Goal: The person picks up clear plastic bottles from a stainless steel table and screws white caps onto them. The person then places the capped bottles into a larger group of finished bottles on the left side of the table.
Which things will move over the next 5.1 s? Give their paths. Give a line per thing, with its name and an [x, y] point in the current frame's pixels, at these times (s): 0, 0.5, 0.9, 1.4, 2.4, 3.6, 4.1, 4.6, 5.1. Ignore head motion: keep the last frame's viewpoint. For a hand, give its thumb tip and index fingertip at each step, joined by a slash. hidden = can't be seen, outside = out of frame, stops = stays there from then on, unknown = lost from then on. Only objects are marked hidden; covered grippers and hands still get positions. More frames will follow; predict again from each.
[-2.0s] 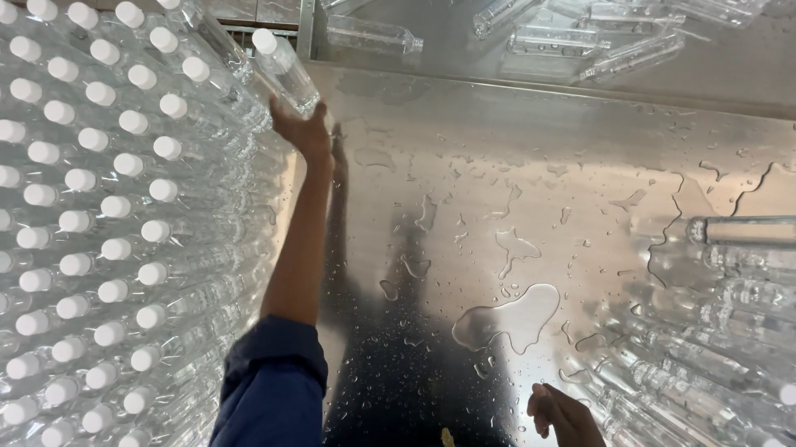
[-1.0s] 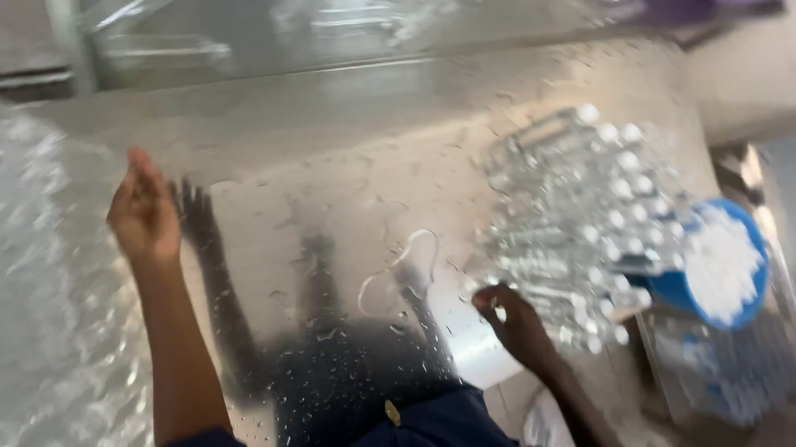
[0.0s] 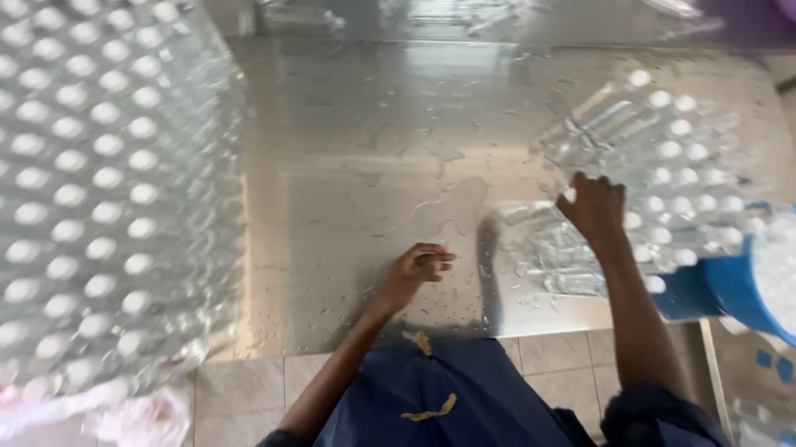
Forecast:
clear plastic bottle with white cap: [535, 214] [444, 283] [437, 307] [429, 343] [308, 288] [212, 310] [205, 313] [205, 350] [210, 342]
left hand: [439, 264]/[445, 250] [425, 340]/[434, 289] [409, 365]/[418, 326] [397, 395]/[425, 365] [325, 307]/[281, 292] [201, 337]/[177, 361] [209, 344]/[162, 374] [225, 364]/[183, 373] [231, 367]/[192, 373]
right hand: [558, 198]/[574, 192] [466, 275]/[462, 252] [470, 275]/[499, 293] [484, 337]/[478, 302] [291, 290]/[303, 274] [203, 327]/[171, 294] [217, 335]/[181, 284] [214, 367]/[181, 336] [306, 320]/[293, 289]

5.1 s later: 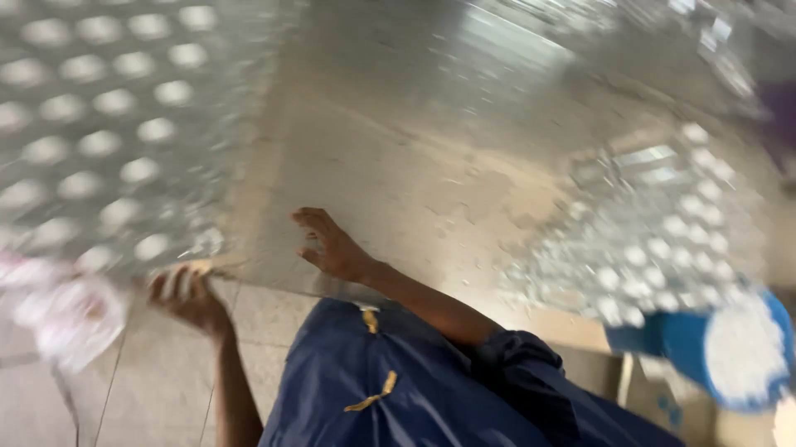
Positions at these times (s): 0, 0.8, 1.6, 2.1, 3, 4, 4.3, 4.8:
clear plastic bottle with white cap: hidden [522, 262] [410, 247] [416, 258] [433, 256] [195, 222] stops
left hand: [202, 281]/[161, 277] [459, 255]/[459, 230] [433, 244]/[427, 245] [425, 266]/[437, 252] [412, 284]/[419, 258] [223, 264]/[200, 268] [239, 271]/[225, 269] [364, 229]/[361, 215]
right hand: [299, 251]/[295, 217] [544, 266]/[565, 265] [491, 239]/[493, 224] [483, 236]/[473, 217] [461, 247]/[469, 249] [202, 224]/[189, 193] [374, 224]/[371, 214] [619, 242]/[634, 246]

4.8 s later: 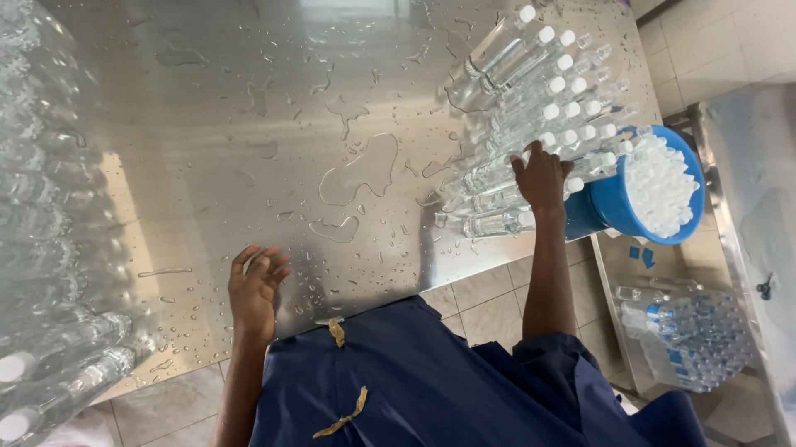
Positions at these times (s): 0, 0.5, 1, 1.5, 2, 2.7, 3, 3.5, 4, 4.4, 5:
clear plastic bottle with white cap: [488, 178] [380, 252] [323, 317] [356, 281] [334, 338] [286, 275] [172, 298] [66, 302] stops
clear plastic bottle with white cap: hidden hidden hidden hidden hidden hidden hidden hidden hidden [491, 205] [362, 253]
left hand: [263, 261]/[255, 247] [375, 299]/[362, 234] [321, 343]/[341, 308] [338, 322]/[331, 266] [310, 374]/[334, 365] [292, 294]/[257, 263] [198, 300]/[138, 307] [141, 340]/[122, 338] [229, 283]/[221, 266] [289, 243]/[288, 226] [368, 268]/[364, 231]
right hand: [510, 155]/[525, 152] [402, 252]/[399, 225] [373, 300]/[369, 273] [375, 246]/[398, 261] [380, 338]/[372, 293] [276, 243]/[292, 243] [110, 312]/[110, 290] [54, 316]/[4, 281] [448, 188]/[450, 175] [518, 193]/[534, 188] [395, 209]/[393, 186]

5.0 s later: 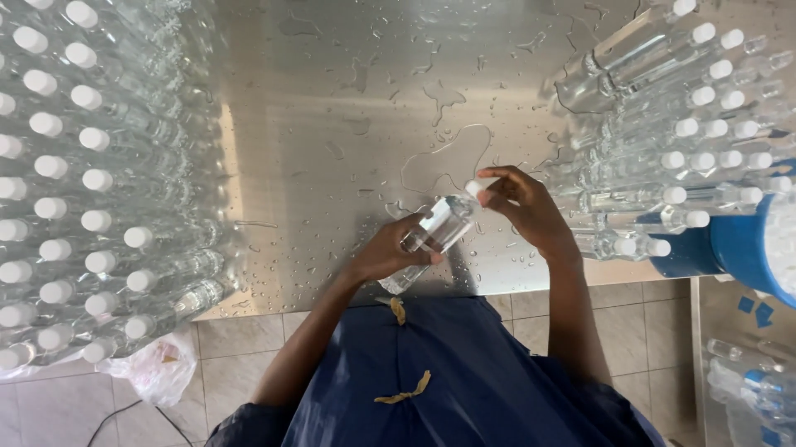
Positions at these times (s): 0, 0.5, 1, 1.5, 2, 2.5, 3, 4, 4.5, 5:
clear plastic bottle with white cap: [432, 238] [388, 240] [400, 272] [401, 324] [379, 232] [190, 204] [173, 210] stops
clear plastic bottle with white cap: hidden hidden hidden hidden hidden hidden hidden [485, 267] [401, 292] [409, 337]
left hand: [437, 256]/[439, 217] [396, 235]/[397, 226] [391, 292]/[415, 256] [374, 340]/[419, 334] [378, 257]/[355, 217] [274, 267]/[243, 256] [286, 255]/[264, 241] [461, 298]/[476, 234] [385, 310]/[409, 292] [380, 332]/[414, 344]
right hand: [477, 202]/[479, 177] [442, 209]/[439, 191] [442, 242]/[441, 228] [441, 304]/[454, 283] [381, 199]/[393, 206] [153, 205]/[151, 187] [330, 221]/[329, 207] [523, 264]/[524, 236] [456, 275]/[464, 264] [461, 332]/[469, 298]

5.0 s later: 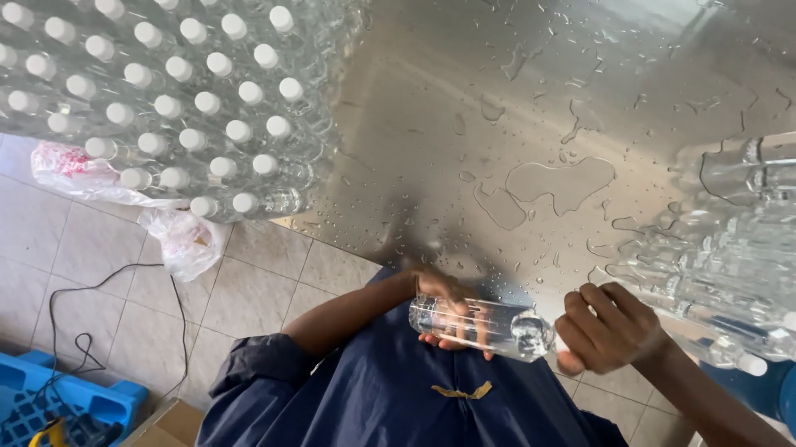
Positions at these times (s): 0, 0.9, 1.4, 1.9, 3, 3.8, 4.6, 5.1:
clear plastic bottle with white cap: [483, 327] [398, 151] [326, 79] hidden [329, 84] stops
clear plastic bottle with white cap: hidden hidden hidden hidden [549, 284] [498, 301] [502, 245] [382, 69]
left hand: [461, 309]/[478, 335] [414, 185]/[381, 145] [404, 233]/[378, 202] [440, 213]/[424, 179] [530, 305]/[558, 268] [473, 320]/[509, 299] [483, 253]/[507, 225] [410, 192]/[375, 153]
right hand: [568, 346]/[576, 319] [392, 128]/[402, 112] [316, 79]/[317, 38] [674, 243]/[683, 234] [616, 295]/[625, 250] [584, 319]/[584, 294] [550, 231]/[559, 259] [368, 50]/[380, 36]

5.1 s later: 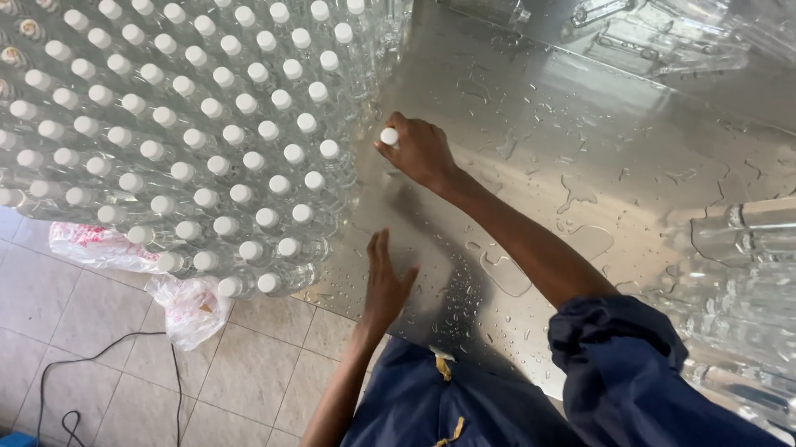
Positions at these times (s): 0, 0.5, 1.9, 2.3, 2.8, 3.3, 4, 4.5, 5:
clear plastic bottle with white cap: [392, 156] [358, 141] [358, 141] [358, 141] [358, 141] [358, 141] [358, 141] hidden hidden
clear plastic bottle with white cap: hidden hidden [568, 337] [513, 348] [507, 372] [501, 286] [358, 114] hidden hidden
left hand: [419, 263]/[385, 227] [425, 285]/[411, 252] [547, 372]/[585, 319] [502, 369]/[533, 337] [480, 376]/[518, 370] [482, 292]/[513, 266] [435, 240]/[409, 206] [445, 225]/[422, 201] [500, 275]/[490, 241]
right hand: [379, 142]/[390, 130] [422, 161]/[418, 145] [626, 355]/[629, 325] [586, 341]/[599, 362] [583, 404]/[600, 367] [530, 276]/[547, 301] [341, 97]/[347, 87] [567, 208]/[570, 194] outside

